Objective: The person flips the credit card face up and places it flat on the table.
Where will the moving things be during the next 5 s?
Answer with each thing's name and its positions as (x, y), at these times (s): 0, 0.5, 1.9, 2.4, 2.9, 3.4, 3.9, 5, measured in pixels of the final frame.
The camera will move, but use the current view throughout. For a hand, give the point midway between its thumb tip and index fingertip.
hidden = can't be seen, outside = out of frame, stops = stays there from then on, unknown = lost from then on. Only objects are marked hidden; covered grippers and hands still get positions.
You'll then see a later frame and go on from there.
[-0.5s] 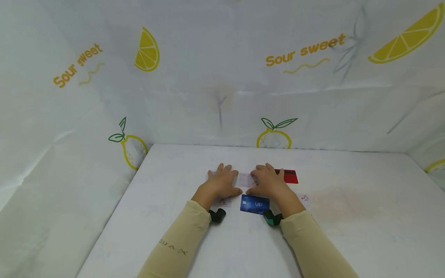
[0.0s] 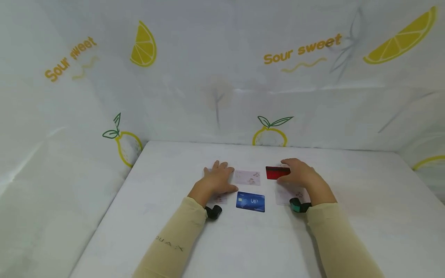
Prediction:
red VIP credit card: (278, 173) (280, 174) (281, 176) (281, 175) (281, 175) (284, 170) (285, 167) (287, 166)
left hand: (241, 180) (252, 174) (278, 175) (277, 174) (276, 175) (279, 171) (284, 169) (282, 173)
right hand: (285, 173) (296, 175) (296, 178) (294, 177) (292, 174) (295, 171) (287, 169) (296, 162)

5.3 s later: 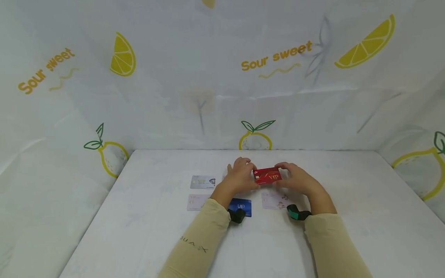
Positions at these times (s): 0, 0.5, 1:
right hand: (280, 175) (278, 180) (276, 185)

